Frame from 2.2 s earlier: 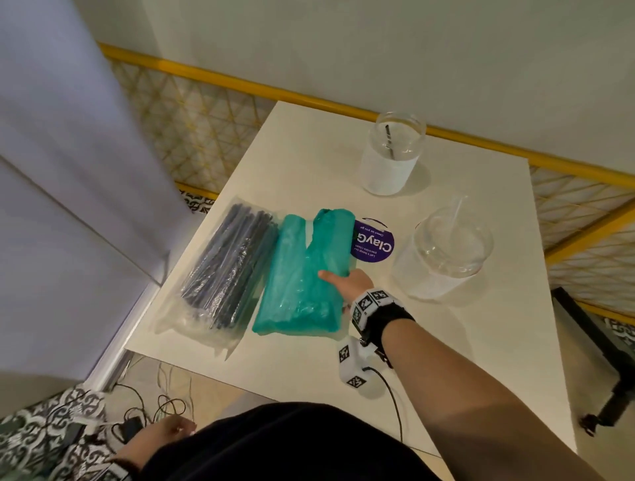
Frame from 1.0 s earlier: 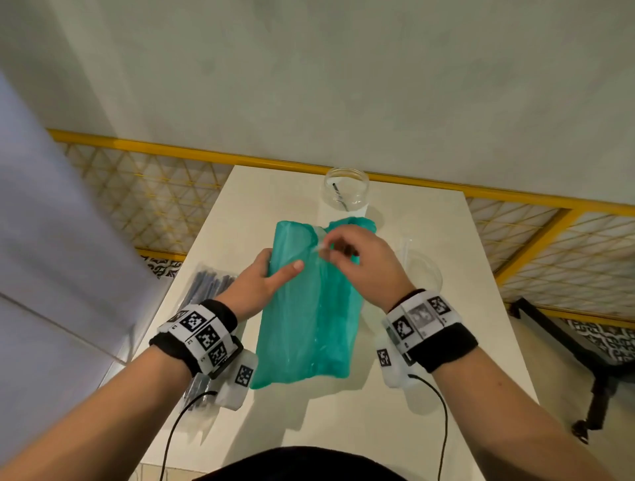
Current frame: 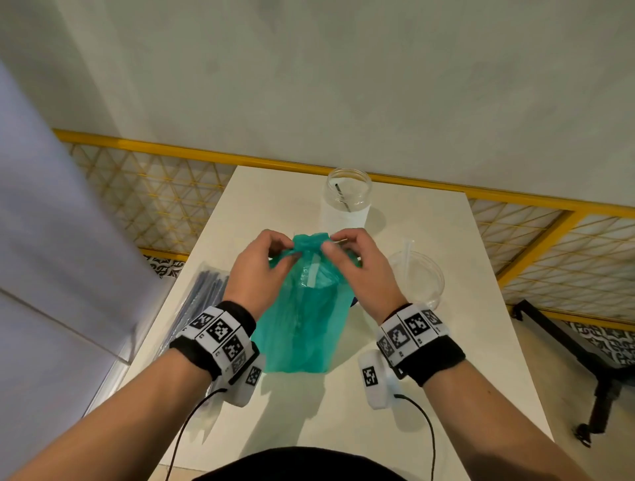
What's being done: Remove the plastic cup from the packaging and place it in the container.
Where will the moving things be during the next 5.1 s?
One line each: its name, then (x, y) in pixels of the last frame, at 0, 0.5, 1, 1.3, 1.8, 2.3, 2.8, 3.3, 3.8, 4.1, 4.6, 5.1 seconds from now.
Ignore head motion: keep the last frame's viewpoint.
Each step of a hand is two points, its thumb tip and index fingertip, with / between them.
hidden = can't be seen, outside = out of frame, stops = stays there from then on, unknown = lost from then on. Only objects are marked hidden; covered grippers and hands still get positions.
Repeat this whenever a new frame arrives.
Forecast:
teal plastic bag: (303, 307) (308, 295) (305, 292) (304, 304) (296, 319) (305, 313) (304, 319) (340, 323) (361, 329) (364, 330) (361, 323) (353, 323)
bundle of clear wrapped straws: hidden hidden hidden hidden hidden hidden hidden (371, 266) (401, 256) (425, 232) (458, 224) (426, 264)
left hand: (297, 253)/(291, 246) (284, 247)/(302, 221) (303, 219)/(299, 218) (266, 276)/(292, 247) (267, 279)/(276, 269) (291, 323)/(289, 264) (311, 327)/(287, 251) (342, 299)/(327, 266) (368, 305)/(345, 267) (373, 304)/(345, 263) (364, 301)/(341, 262) (353, 304)/(327, 265)
right hand: (323, 247)/(332, 239) (349, 243)/(345, 212) (331, 221)/(346, 253) (345, 287)/(326, 250) (329, 287)/(324, 303) (328, 311)/(325, 264) (312, 306)/(330, 255) (344, 280)/(358, 255) (377, 252)/(391, 223) (400, 214)/(412, 195) (435, 195)/(456, 183) (405, 262)/(460, 233)

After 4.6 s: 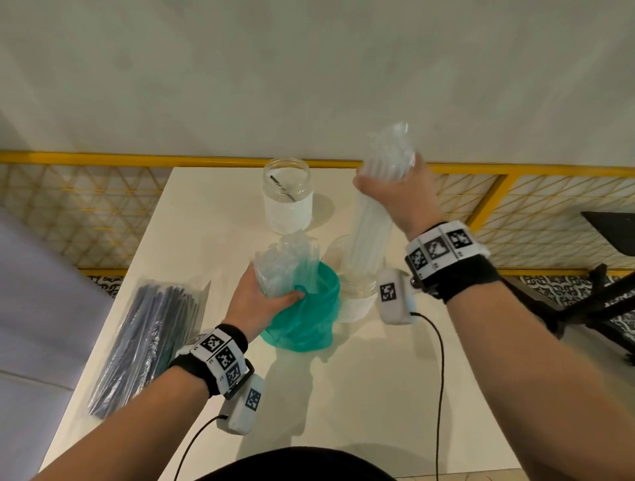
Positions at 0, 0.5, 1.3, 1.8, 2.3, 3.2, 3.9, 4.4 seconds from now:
teal plastic bag: (306, 315) (298, 316) (289, 339) (294, 328) (299, 322) (297, 325) (291, 345) (294, 342)
bundle of clear wrapped straws: (377, 203) (364, 246) (360, 245) (360, 245) hidden hidden hidden hidden
bundle of clear wrapped straws: hidden hidden (287, 279) (308, 266) (382, 197) (356, 245) hidden hidden
bundle of clear wrapped straws: hidden hidden hidden (264, 277) (266, 278) (264, 280) (270, 284) (304, 273)
left hand: (304, 293)/(279, 257) (294, 298)/(267, 261) (287, 329)/(279, 285) (291, 301)/(281, 282) (293, 301)/(280, 284) (291, 304)/(279, 285) (289, 316)/(269, 289) (295, 355)/(274, 309)
right hand: (354, 177)/(373, 162) (343, 247)/(394, 210) (273, 307)/(275, 271) (287, 273)/(296, 249) (360, 174)/(359, 162) (366, 223)/(358, 201) (253, 326)/(279, 270) (277, 279)/(289, 270)

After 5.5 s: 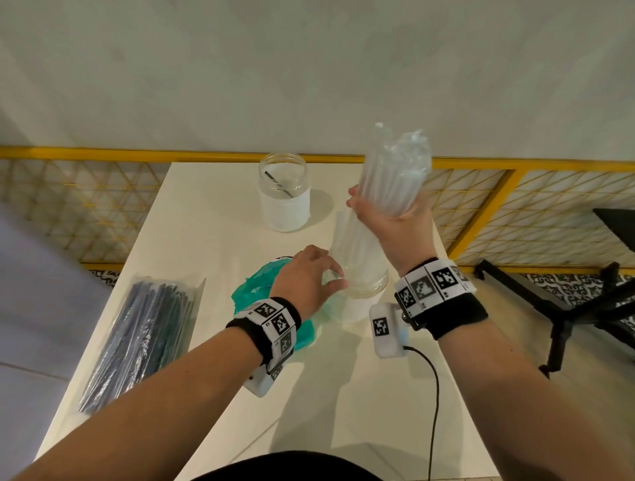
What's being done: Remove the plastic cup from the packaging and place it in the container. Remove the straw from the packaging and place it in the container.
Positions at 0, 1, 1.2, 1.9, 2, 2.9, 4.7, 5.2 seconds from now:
teal plastic bag: (266, 293) (266, 293) (266, 293) (266, 293) (266, 293) (266, 293) (405, 351) (441, 347)
wide clear jar with white label: (357, 292) (357, 292) (357, 292) (357, 292) (357, 292) (390, 291) (396, 281) (396, 281)
bundle of clear wrapped straws: (382, 203) (366, 231) (360, 236) hidden hidden hidden hidden hidden
left hand: (347, 281)/(340, 274) (350, 285)/(335, 281) (350, 282)/(335, 278) (349, 283)/(336, 278) (350, 283)/(336, 278) (392, 281)/(380, 274) (264, 389)/(268, 391) unknown
right hand: (352, 198)/(363, 190) (349, 223)/(353, 178) (348, 231)/(348, 190) (383, 235)/(383, 203) (375, 252)/(373, 223) (407, 258)/(415, 226) (386, 368)/(410, 341) unknown

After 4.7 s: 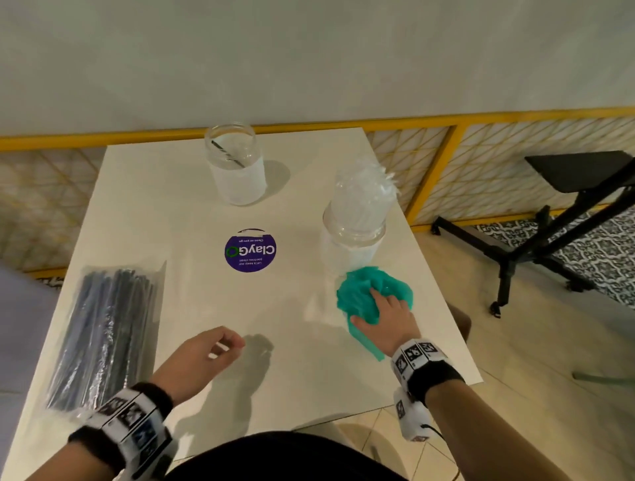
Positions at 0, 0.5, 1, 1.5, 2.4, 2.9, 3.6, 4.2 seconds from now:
teal plastic bag: (372, 303) (406, 299) stops
clear zip bag: (107, 340) (107, 340) (107, 340) (107, 340) (107, 340) (119, 343) (134, 347) (131, 347)
clear jar with white label: (236, 165) (236, 165) hidden hidden (223, 265) stops
single black straw: (227, 154) (227, 154) hidden hidden hidden (233, 244) stops

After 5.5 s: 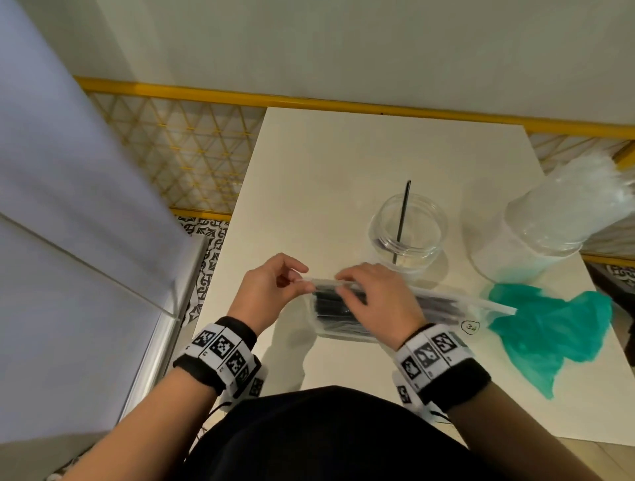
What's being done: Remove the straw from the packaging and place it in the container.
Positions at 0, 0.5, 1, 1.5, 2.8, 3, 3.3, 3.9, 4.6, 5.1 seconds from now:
clear zip bag: (397, 312) (356, 303) (361, 303) (356, 307) (341, 299) (353, 296) (353, 295) (353, 295) (336, 300) (342, 302)
bundle of black wrapped straws: hidden hidden hidden hidden (356, 240) (475, 144) (465, 158) (418, 208) stops
bundle of black wrapped straws: hidden hidden hidden hidden hidden hidden hidden hidden (328, 296) (326, 261)
left hand: (314, 286)/(307, 273) (272, 264)/(284, 257) (297, 278)/(304, 278) (291, 288)/(306, 261) (293, 284)/(304, 242) (297, 284)/(305, 245) (292, 280)/(300, 245) (293, 277)/(301, 240) (292, 296)/(302, 246) (284, 281)/(297, 253)
right hand: (338, 286)/(336, 280) (380, 284)/(378, 283) (447, 300)/(423, 283) (416, 300)/(412, 289) (342, 268)/(345, 239) (421, 149)/(438, 133) (430, 149)/(459, 131) (416, 190)/(435, 152) (343, 319)/(334, 281) (334, 290)/(337, 266)

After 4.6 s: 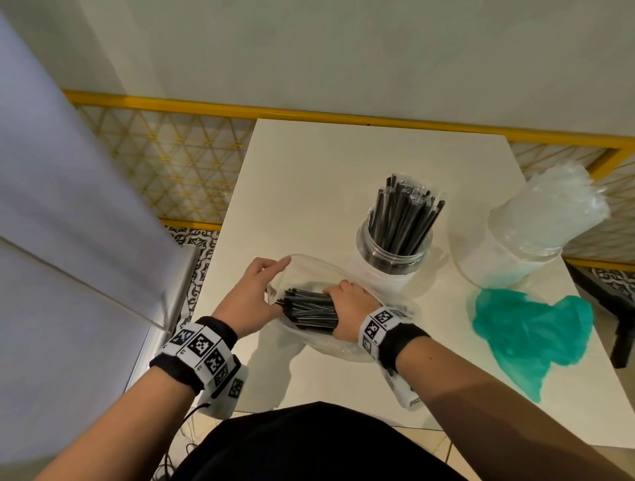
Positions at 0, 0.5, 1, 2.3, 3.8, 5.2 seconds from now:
clear zip bag: (325, 309) (331, 311) (334, 300) (327, 299) (315, 296) (322, 301)
bundle of black wrapped straws: (317, 305) (314, 271) (453, 142) (404, 209) hidden hidden
bundle of black wrapped straws: hidden (320, 303) (320, 303) (320, 303) (318, 302) (484, 122)
left hand: (281, 306)/(291, 256) (272, 291)/(285, 263) (271, 294)/(281, 245) (260, 296)/(270, 249) (263, 295)/(275, 253) (250, 266)/(258, 248)
right hand: (333, 328)/(324, 290) (323, 299)/(324, 275) (407, 161)/(424, 151) (426, 199)/(423, 179) (295, 302)/(287, 289) (422, 140)/(431, 138)

